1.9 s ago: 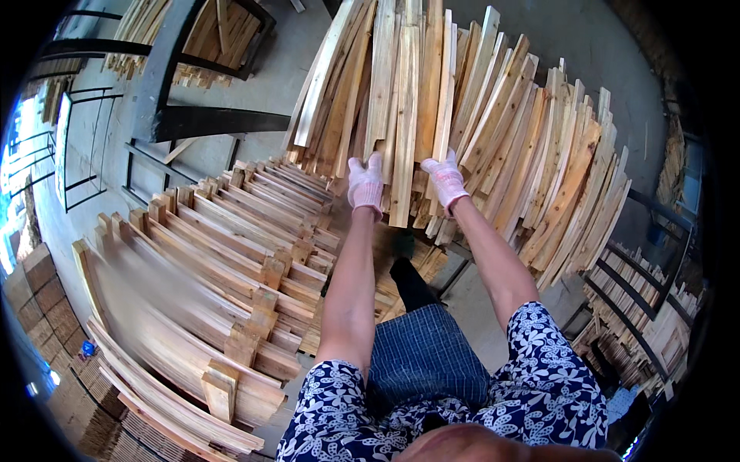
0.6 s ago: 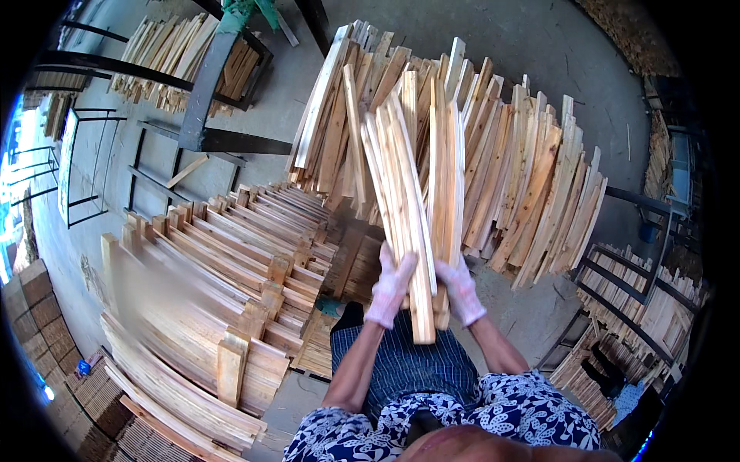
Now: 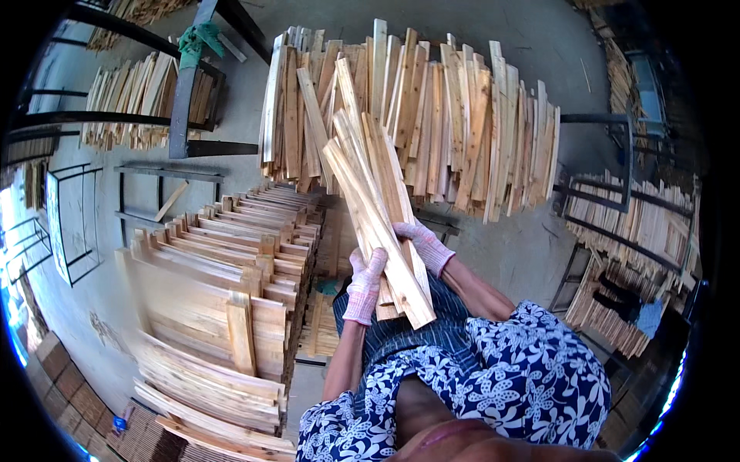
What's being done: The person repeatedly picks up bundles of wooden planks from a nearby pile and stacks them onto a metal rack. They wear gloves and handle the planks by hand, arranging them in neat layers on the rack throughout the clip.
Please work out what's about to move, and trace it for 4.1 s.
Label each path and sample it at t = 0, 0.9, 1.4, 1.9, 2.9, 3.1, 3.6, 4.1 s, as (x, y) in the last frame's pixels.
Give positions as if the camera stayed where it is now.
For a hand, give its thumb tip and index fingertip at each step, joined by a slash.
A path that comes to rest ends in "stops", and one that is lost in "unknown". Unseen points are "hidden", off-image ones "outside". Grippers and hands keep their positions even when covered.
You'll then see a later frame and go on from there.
bundle of wooden planks: (376, 202) (190, 389) (202, 433) (203, 424) (206, 416) (206, 410) hidden hidden
left hand: (381, 248)/(370, 245) (234, 416)/(197, 390) (213, 449)/(204, 430) (215, 429)/(202, 426) (219, 421)/(196, 428) (211, 425)/(201, 426) (214, 425)/(203, 436) (210, 427)/(204, 430)
right hand: (396, 224)/(390, 220) (226, 385)/(210, 365) (207, 433)/(194, 416) (214, 435)/(206, 417) (203, 299)/(186, 275) (189, 357)/(166, 338) (206, 417)/(179, 402) (200, 409)/(177, 396)

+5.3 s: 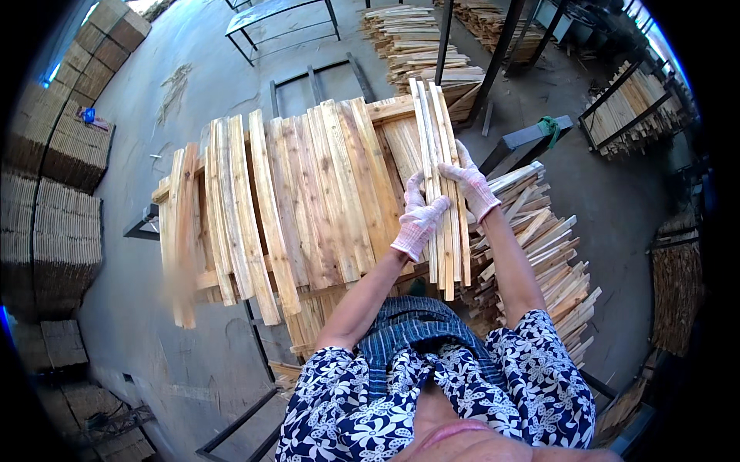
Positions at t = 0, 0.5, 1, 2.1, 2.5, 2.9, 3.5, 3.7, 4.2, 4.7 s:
small bunch of wooden planks: (442, 179) (415, 175) (382, 178) (365, 183) stops
wooden plank: hidden hidden (194, 226) (186, 221) (342, 191) (418, 173) (423, 179) (398, 184) (390, 179) (390, 179)
small bunch of wooden planks: hidden hidden hidden (204, 217) (204, 217) (222, 217) (214, 216) (202, 217) (182, 227) (164, 206)
wooden plank: hidden hidden hidden hidden hidden hidden (517, 242) (517, 242) (517, 242) (508, 302)
left hand: (445, 199)/(422, 172) (425, 201)/(405, 176) (204, 245)/(191, 243) (198, 264)/(183, 244) (323, 259)/(315, 228) (225, 227)/(207, 216) (225, 241)/(204, 224) (208, 239)/(187, 219) (192, 259)/(162, 232) (183, 232)/(160, 203)
right hand: (440, 165)/(448, 138) (423, 167)/(433, 154) (388, 165)/(396, 137) (274, 242)/(261, 223) (324, 192)/(346, 153) (405, 178)/(421, 148) (406, 168)/(404, 150) (396, 167)/(392, 152) (473, 252)/(477, 251) (486, 320)/(491, 324)

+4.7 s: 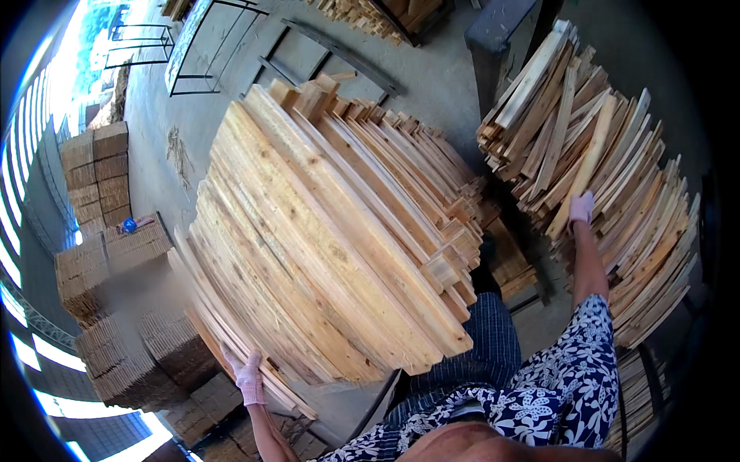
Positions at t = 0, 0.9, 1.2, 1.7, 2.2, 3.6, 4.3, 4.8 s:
small bunch of wooden planks: (229, 341) (230, 336) (251, 302) (256, 296) (252, 317) (210, 357) (227, 331) (288, 381)
wooden plank: (590, 162) (581, 156) (545, 201) (312, 238) (319, 215) (259, 372) stops
wooden spacer planks: hidden hidden hidden hidden hidden hidden (261, 263) (239, 234)
left hand: (254, 350)/(225, 340) (248, 347)/(217, 336) (275, 306)/(246, 301) (276, 294)/(249, 292) (259, 316)/(242, 302) (237, 358)/(232, 338) (237, 327)/(212, 321) (303, 372)/(296, 363)
right hand: (574, 193)/(583, 194) (567, 179)/(577, 178) (531, 250)/(552, 228) (371, 215)/(375, 184) (403, 189)/(388, 174) (206, 350)/(194, 318) (329, 281)/(290, 270) (259, 225)/(237, 239)

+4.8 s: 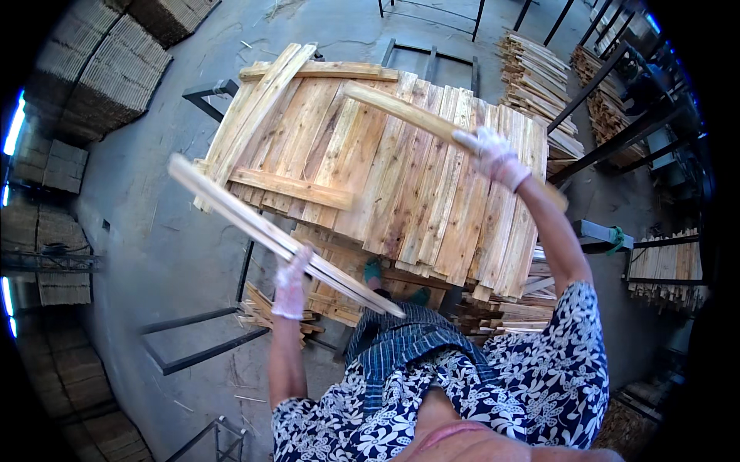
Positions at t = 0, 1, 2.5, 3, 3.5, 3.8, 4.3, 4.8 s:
small bunch of wooden planks: (277, 240) (396, 294) (393, 232) (423, 233) (473, 244) (490, 251) (488, 250) (471, 245)
wooden spacer planks: (457, 135) (460, 111) (482, 116) stops
pair of wooden planks: (254, 115) (254, 115) (254, 115) (254, 115) (254, 115) (300, 132) (296, 157) (355, 151)
wooden spacer planks: (277, 185) (277, 185) (277, 185) (277, 185) (315, 210) (320, 227) stops
left hand: (305, 251)/(295, 236) (406, 294)/(418, 298) (402, 242)/(394, 236) (263, 194)/(266, 168) (330, 217)/(336, 199) (306, 173)/(277, 138) (293, 174)/(277, 148) (346, 153)/(339, 136)
right hand: (473, 152)/(454, 134) (474, 123)/(460, 91) (443, 258)/(429, 234) (430, 246)/(429, 229) (485, 258)/(482, 235) (505, 264)/(508, 231) (499, 270)/(502, 233) (331, 125)/(355, 92)

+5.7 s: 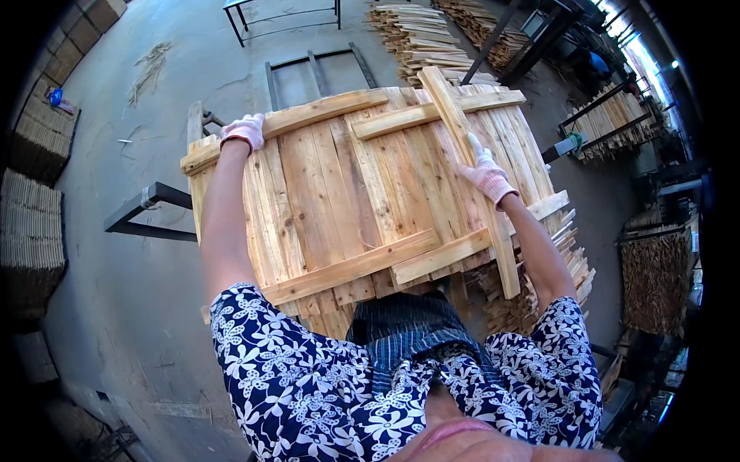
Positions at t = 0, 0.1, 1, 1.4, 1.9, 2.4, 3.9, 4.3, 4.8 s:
pair of wooden planks: (476, 167) (476, 168) (147, 278) (175, 279) (215, 242) (199, 240) hidden hidden hidden
wooden spacer planks: (283, 119) (283, 119) (268, 108) (296, 116) (187, 102) stops
left hand: (256, 138)/(257, 121) (257, 136)/(259, 122) (172, 313)/(151, 302) (200, 311)/(182, 302) (235, 238)/(212, 239) (212, 240)/(195, 242) (493, 286)/(482, 281) (485, 253)/(470, 266) (510, 257)/(499, 266)
right hand: (462, 167)/(473, 135) (462, 167)/(473, 135) (297, 117)/(259, 106) (293, 131)/(261, 129) (292, 187)/(266, 188) (358, 286)/(337, 266) (510, 295)/(510, 292) (538, 244)/(547, 259) (543, 244)/(553, 262)

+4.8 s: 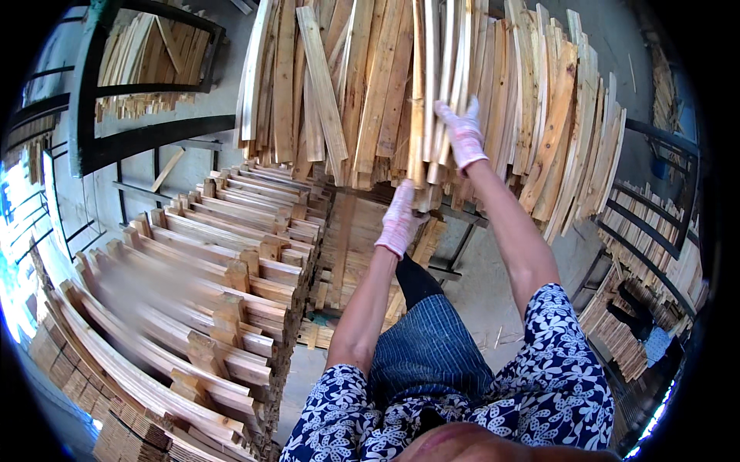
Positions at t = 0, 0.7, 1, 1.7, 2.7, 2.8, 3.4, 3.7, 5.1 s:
bundle of wooden planks: (439, 87) (461, 158) (433, 202) outside outside stops
few wooden planks: hidden hidden hidden hidden (200, 451) (199, 459) (173, 435) (179, 441) (187, 438)
few long wooden planks: hidden hidden hidden hidden hidden (183, 456) (184, 457) (185, 453) (144, 456)
left hand: (404, 182)/(408, 182) (454, 240)/(415, 211) (433, 237)/(397, 213) outside/(263, 436) (203, 460)/(184, 440) outside/(188, 450) (161, 438)/(150, 429) (169, 445)/(157, 437) (194, 442)/(173, 433)
right hand: (437, 107)/(476, 99) (485, 206)/(467, 197) (447, 227)/(439, 211) (411, 432)/(456, 324) outside (218, 448)/(192, 449) outside/(181, 456) (202, 461)/(177, 453) outside/(129, 456)

